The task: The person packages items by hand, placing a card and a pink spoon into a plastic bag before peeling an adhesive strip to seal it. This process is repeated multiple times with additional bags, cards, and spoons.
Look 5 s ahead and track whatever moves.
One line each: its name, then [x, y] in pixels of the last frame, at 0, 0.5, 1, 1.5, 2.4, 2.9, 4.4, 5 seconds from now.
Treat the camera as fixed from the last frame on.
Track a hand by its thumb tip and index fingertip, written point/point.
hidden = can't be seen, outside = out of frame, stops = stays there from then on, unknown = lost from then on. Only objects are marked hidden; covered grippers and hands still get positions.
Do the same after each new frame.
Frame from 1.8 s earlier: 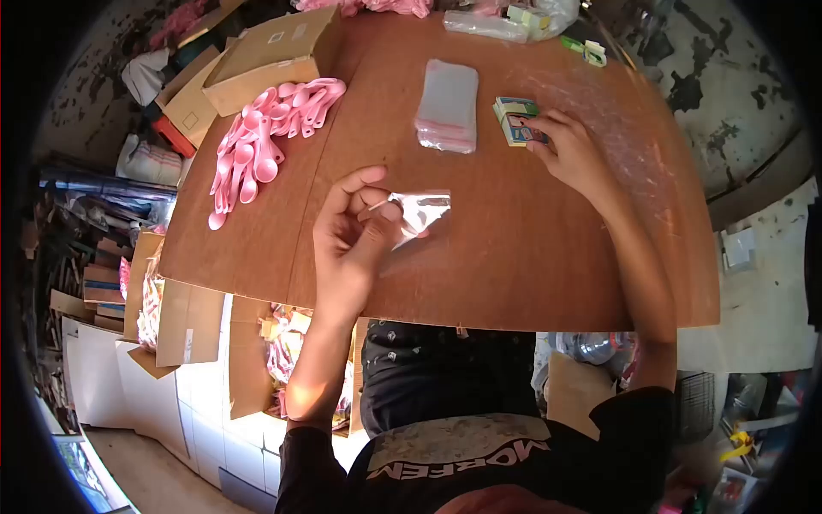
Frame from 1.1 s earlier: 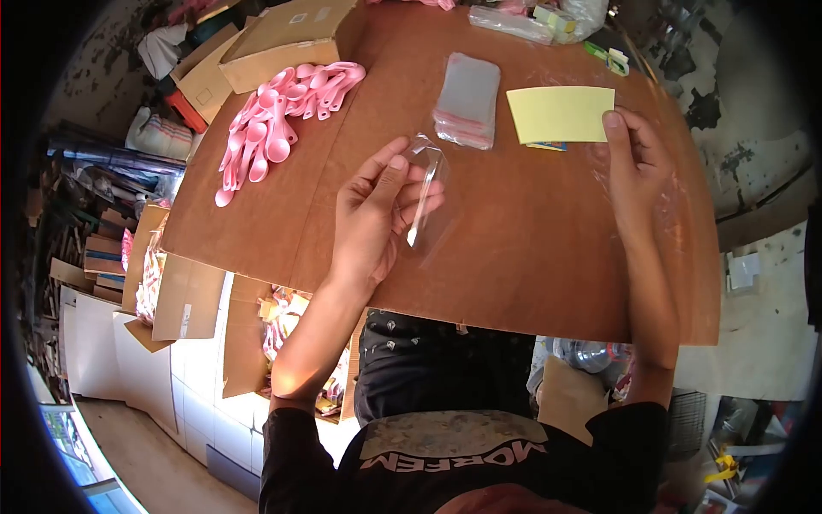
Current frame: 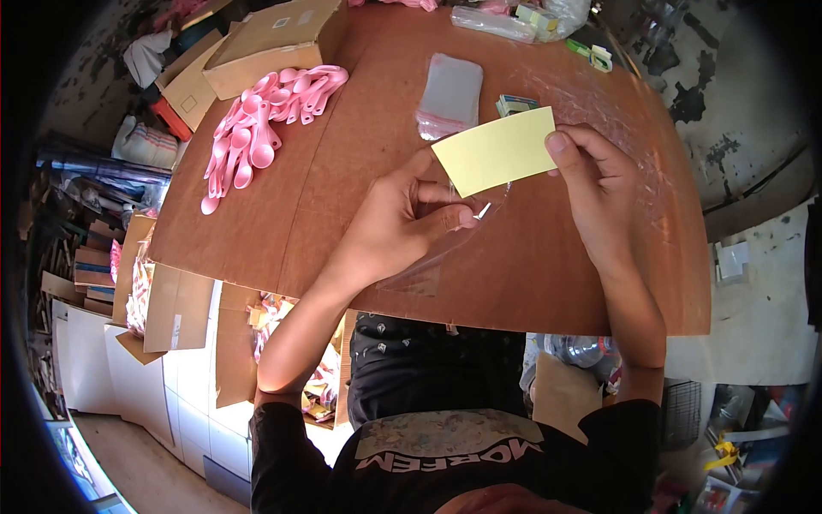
clear plastic bag: [437, 244] [419, 250] [437, 245] [434, 248] [423, 246] [356, 240] [253, 262] [300, 238]
yellow-backed picture card: [496, 152] [484, 177] [454, 236] [439, 253] [422, 268] [344, 233] [232, 262] [277, 239]
pink plastic spoon: hidden hidden hidden hidden hidden hidden [361, 211] [416, 254]
left hand: [473, 215]/[457, 144] [457, 214]/[447, 142] [475, 224]/[466, 144] [464, 231]/[459, 144] [442, 229]/[428, 142] [280, 225]/[372, 195] [226, 247]/[205, 225] [278, 225]/[241, 196]
right hand: [556, 139]/[548, 132] [531, 159]/[532, 143] [492, 222]/[483, 208] [476, 263]/[455, 226] [436, 247]/[427, 227] [391, 246]/[374, 233] [375, 222]/[363, 211] [450, 264]/[424, 263]

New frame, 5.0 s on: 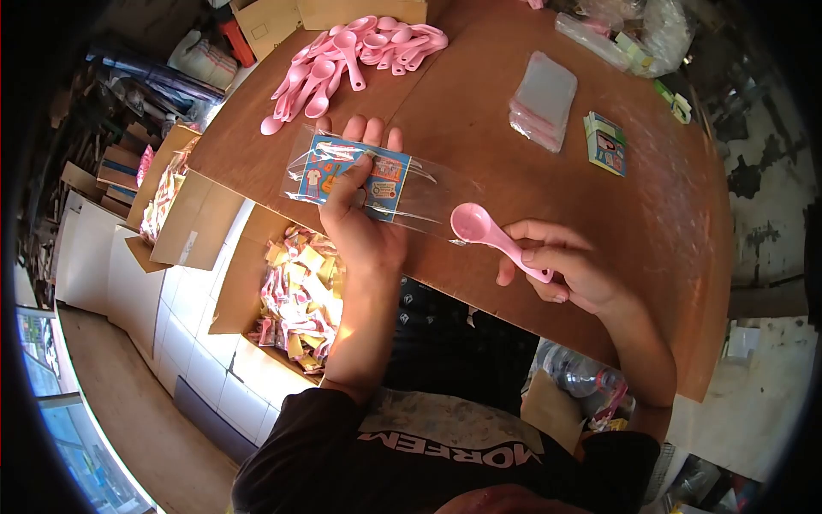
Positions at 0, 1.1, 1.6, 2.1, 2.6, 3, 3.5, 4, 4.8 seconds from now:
clear plastic bag: [379, 184] [549, 209] [584, 163] [565, 205] [588, 232] [601, 243] [568, 205] [610, 192] [565, 219]
yellow-backed picture card: [353, 177] [533, 202] [571, 158] [542, 238] [561, 254] [576, 269] [537, 226] [599, 202] [555, 246]
pink plastic spoon: [496, 238] [541, 203] [573, 157] [567, 221] [574, 246] [593, 268] [559, 216] [628, 185] [582, 214]
thin adhesive backing strip: hidden hidden hidden hidden [599, 189] [649, 209] hidden hidden hidden
left hand: [363, 163]/[323, 122] [487, 159]/[518, 164] [549, 201]/[522, 117] [561, 164]/[565, 162] [576, 210]/[585, 193] [582, 229]/[586, 206] [547, 181]/[546, 160] [594, 184]/[569, 108] [554, 204]/[553, 181]
right hand: [528, 258]/[499, 248] [597, 204]/[601, 176] [631, 162]/[629, 161] [616, 158]/[618, 150] [619, 198]/[624, 183] [662, 203]/[666, 198] [684, 181]/[692, 167] [643, 174]/[648, 164] [598, 214]/[586, 204]

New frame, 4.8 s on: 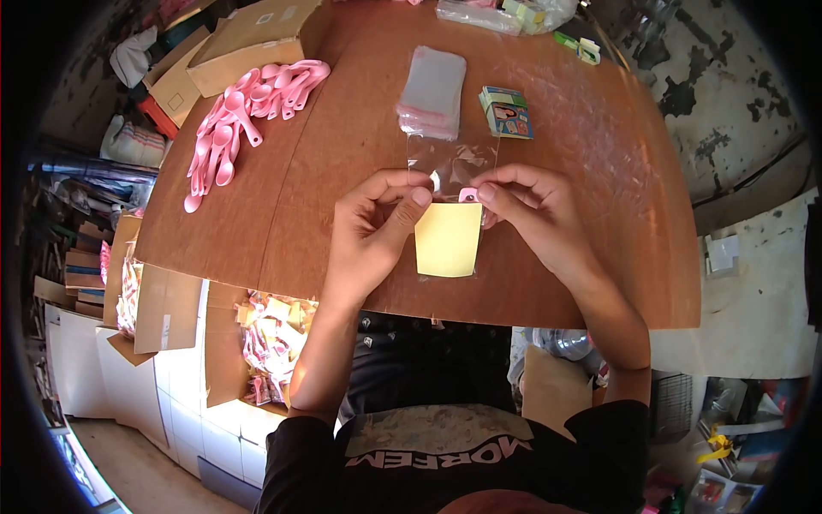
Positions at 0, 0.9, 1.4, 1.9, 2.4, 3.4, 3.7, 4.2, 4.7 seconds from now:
clear plastic bag: [451, 208] [436, 250] [427, 252] [416, 245] hidden hidden hidden hidden hidden
yellow-backed picture card: [448, 238] [435, 256] [425, 257] [416, 251] hidden hidden hidden hidden hidden
pink plastic spoon: [467, 197] [453, 212] [444, 213] [434, 208] hidden hidden hidden hidden hidden
clear plastic bag: hidden hidden hidden hidden [432, 95] [435, 91] [435, 91] [435, 89] [416, 197]
left hand: [430, 198]/[428, 176] [405, 220]/[412, 200] [391, 220]/[405, 211] [406, 237]/[396, 184] [293, 341]/[280, 311] [413, 145]/[423, 113] [409, 124]/[418, 93] [399, 114]/[410, 82] [413, 142]/[460, 168]
right hand: [483, 191]/[473, 184] [480, 209]/[467, 206] [477, 216]/[459, 219] [452, 239]/[446, 208] [458, 131]/[452, 124] [441, 97]/[447, 103] [441, 95]/[444, 95] [452, 85]/[452, 84] [451, 203]/[450, 191]

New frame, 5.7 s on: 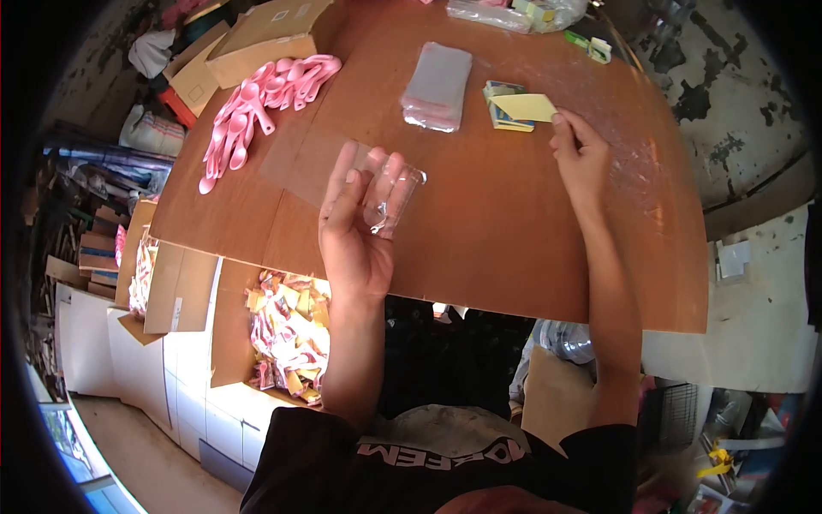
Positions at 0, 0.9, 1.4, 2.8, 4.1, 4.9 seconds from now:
clear plastic bag: [353, 177] [339, 192] [346, 192] [398, 175] [393, 206] [361, 205]
yellow-backed picture card: [524, 108] [401, 181] [394, 194] [403, 176] [387, 202] [342, 196]
left hand: [350, 177]/[351, 152] [328, 194]/[316, 174] [344, 191]/[330, 169] [421, 186]/[428, 162] [396, 196]/[381, 164] [331, 196]/[346, 162]
right hand: [556, 121]/[554, 110] [455, 191]/[452, 176] [444, 206]/[439, 191] [455, 200]/[449, 187] [432, 227]/[444, 223] [437, 240]/[420, 226]

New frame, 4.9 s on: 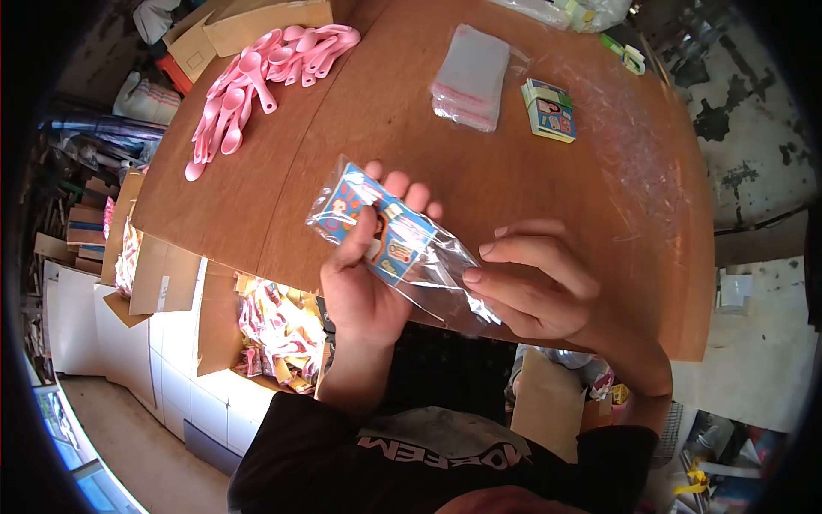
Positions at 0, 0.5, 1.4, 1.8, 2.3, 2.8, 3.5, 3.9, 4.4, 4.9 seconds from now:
clear plastic bag: [405, 244] [350, 244] [313, 228] [311, 223] [331, 236] [334, 233] [346, 234] [385, 244] [555, 146] [520, 248]
yellow-backed picture card: [374, 224] [319, 225] [287, 217] [287, 211] [296, 221] [302, 221] [313, 223] [353, 234] [542, 130] [504, 284]
pink plastic spoon: hidden hidden [308, 42] [458, 131] [495, 194] [504, 203] [420, 251] [393, 243] [533, 137] hidden
left hand: [354, 214]/[374, 167] [303, 210]/[311, 173] [281, 208]/[284, 174] [281, 208]/[285, 171] [281, 213]/[285, 174] [287, 210]/[286, 174] [313, 217]/[300, 171] [359, 226]/[342, 177] [395, 212]/[365, 164] [517, 228]/[509, 197]
right hand: [486, 284]/[476, 275] [550, 132]/[548, 112] [313, 39]/[303, 31] [466, 143]/[457, 124] [507, 162]/[512, 149] [531, 224]/[537, 211] [472, 271]/[461, 256] [469, 267]/[462, 208] [627, 136]/[623, 130] [538, 232]/[539, 231]

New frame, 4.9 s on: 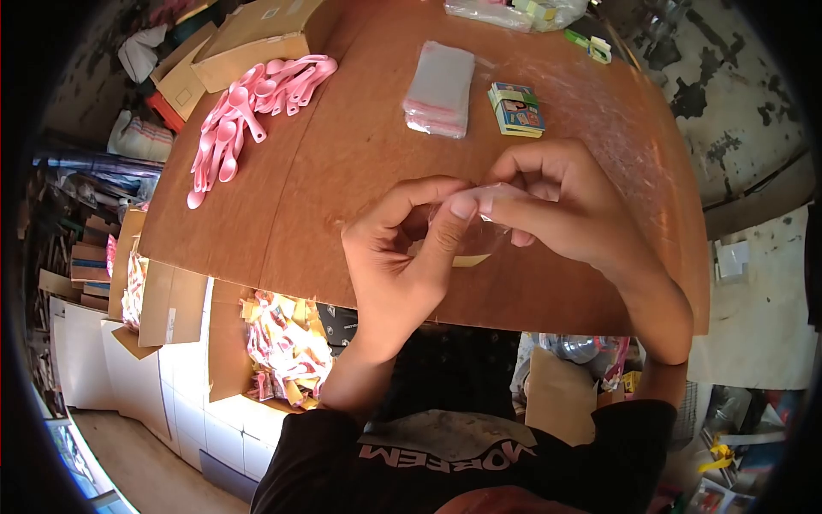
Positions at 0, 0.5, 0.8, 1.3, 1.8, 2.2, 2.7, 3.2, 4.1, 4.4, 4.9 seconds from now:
clear plastic bag: [475, 225] [494, 228] [498, 251] [508, 254] [510, 225] [503, 214] [482, 202] [474, 217] [461, 257] [458, 261] [451, 254]
yellow-backed picture card: [465, 258] [461, 293] [466, 314] [476, 293] [486, 270] [481, 246] [482, 225] [468, 248] [456, 273] [453, 278] [448, 271]
pink plastic spoon: hidden hidden hidden hidden hidden hidden [463, 193] [447, 197] [443, 216] [440, 221] [433, 217]
thin adhesive backing strip: hidden hidden [500, 188] [520, 208] hidden hidden hidden hidden hidden hidden hidden
left hand: [467, 206]/[460, 183] [480, 193]/[481, 188] [491, 213]/[492, 201] [498, 234]/[513, 215] [480, 203]/[478, 170] [484, 185]/[488, 165] [478, 209]/[473, 168] [456, 203]/[456, 177] [422, 211]/[437, 197] [409, 217]/[431, 210] [435, 251]/[434, 206]
right hand: [489, 208]/[492, 210] [586, 151]/[545, 131] [532, 198]/[531, 184] [546, 206]/[542, 198] [618, 127]/[615, 123] [519, 222]/[505, 192] [501, 196]/[495, 180] [507, 197]/[495, 183] [512, 213]/[500, 207] [516, 220]/[496, 220] [485, 251]/[489, 215]

